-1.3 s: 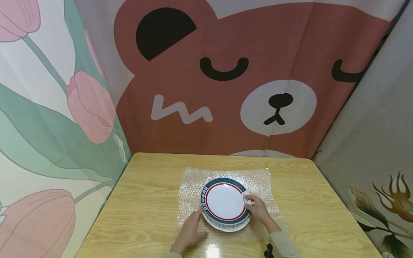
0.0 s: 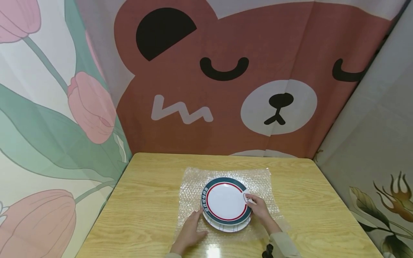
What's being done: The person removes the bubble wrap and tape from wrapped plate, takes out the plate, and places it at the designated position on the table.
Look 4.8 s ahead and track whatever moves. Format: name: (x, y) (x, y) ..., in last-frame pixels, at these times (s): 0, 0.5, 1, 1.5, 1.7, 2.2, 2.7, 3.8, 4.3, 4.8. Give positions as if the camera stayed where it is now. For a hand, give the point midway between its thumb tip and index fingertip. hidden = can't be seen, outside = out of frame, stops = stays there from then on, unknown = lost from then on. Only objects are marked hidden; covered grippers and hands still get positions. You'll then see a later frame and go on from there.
white plate with teal rim and red ring: (226, 201) (227, 201) (228, 200) (230, 200) (231, 199) (232, 198) (235, 199) (240, 198) (242, 197) (245, 197)
right hand: (249, 200) (250, 200) (251, 200) (252, 199) (253, 198) (252, 197) (258, 199) (263, 199) (267, 200) (270, 200)

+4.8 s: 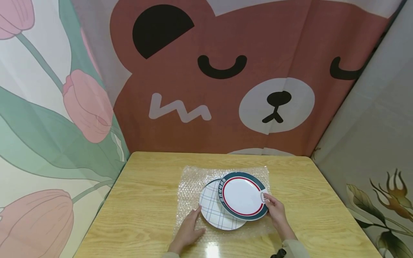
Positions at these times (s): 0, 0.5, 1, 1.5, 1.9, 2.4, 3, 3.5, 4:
white plate with teal rim and red ring: (243, 196) (247, 195) (252, 195) (257, 194) (263, 194) (268, 196) (275, 197) (281, 199) (287, 200)
right hand: (268, 198) (271, 199) (276, 199) (280, 198) (287, 201) (292, 204) (300, 207) (305, 210) (309, 214)

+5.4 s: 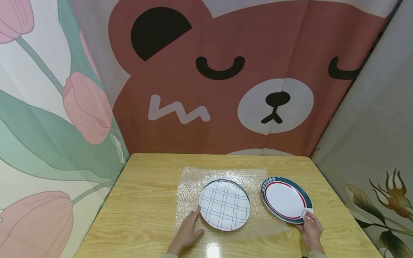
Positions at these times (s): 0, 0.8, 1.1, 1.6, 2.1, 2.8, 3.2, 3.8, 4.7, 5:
right hand: (307, 215) (308, 214) (308, 214) (309, 214) (310, 217) (314, 219) (319, 220) (310, 209) (302, 204) (298, 203)

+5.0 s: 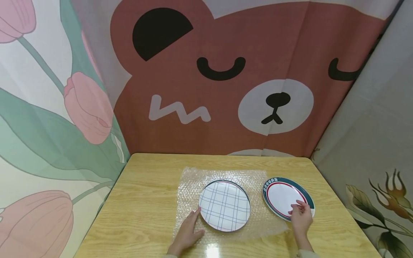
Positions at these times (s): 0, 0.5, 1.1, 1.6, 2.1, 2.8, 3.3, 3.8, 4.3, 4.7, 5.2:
right hand: (298, 204) (286, 200) (269, 204) (265, 203) (261, 204) (256, 207) (253, 207) (250, 208) stops

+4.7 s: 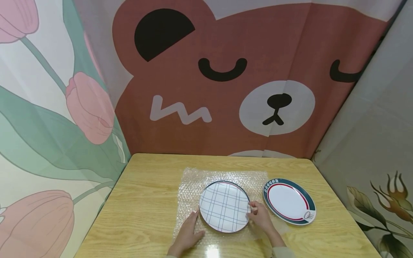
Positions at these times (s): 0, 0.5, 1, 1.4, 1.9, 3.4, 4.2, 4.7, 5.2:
white plate with blue grid pattern: (225, 207) (225, 207) (226, 207) (227, 208) (232, 209) (232, 209) (233, 207) (236, 205) (240, 205)
right hand: (249, 210) (249, 211) (251, 211) (251, 212) (256, 211) (256, 209) (257, 207) (261, 206) (265, 206)

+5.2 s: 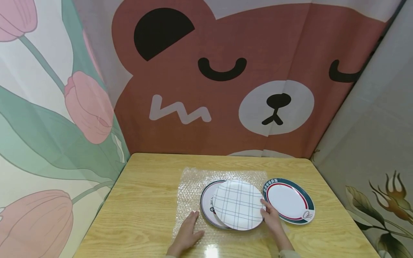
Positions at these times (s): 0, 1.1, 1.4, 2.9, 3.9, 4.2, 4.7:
white plate with blue grid pattern: (239, 205) (249, 204) (252, 204) (263, 203) (273, 203) (277, 202) (281, 201)
right hand: (264, 205) (274, 207) (278, 207) (289, 210) (298, 212) (301, 213) (304, 214)

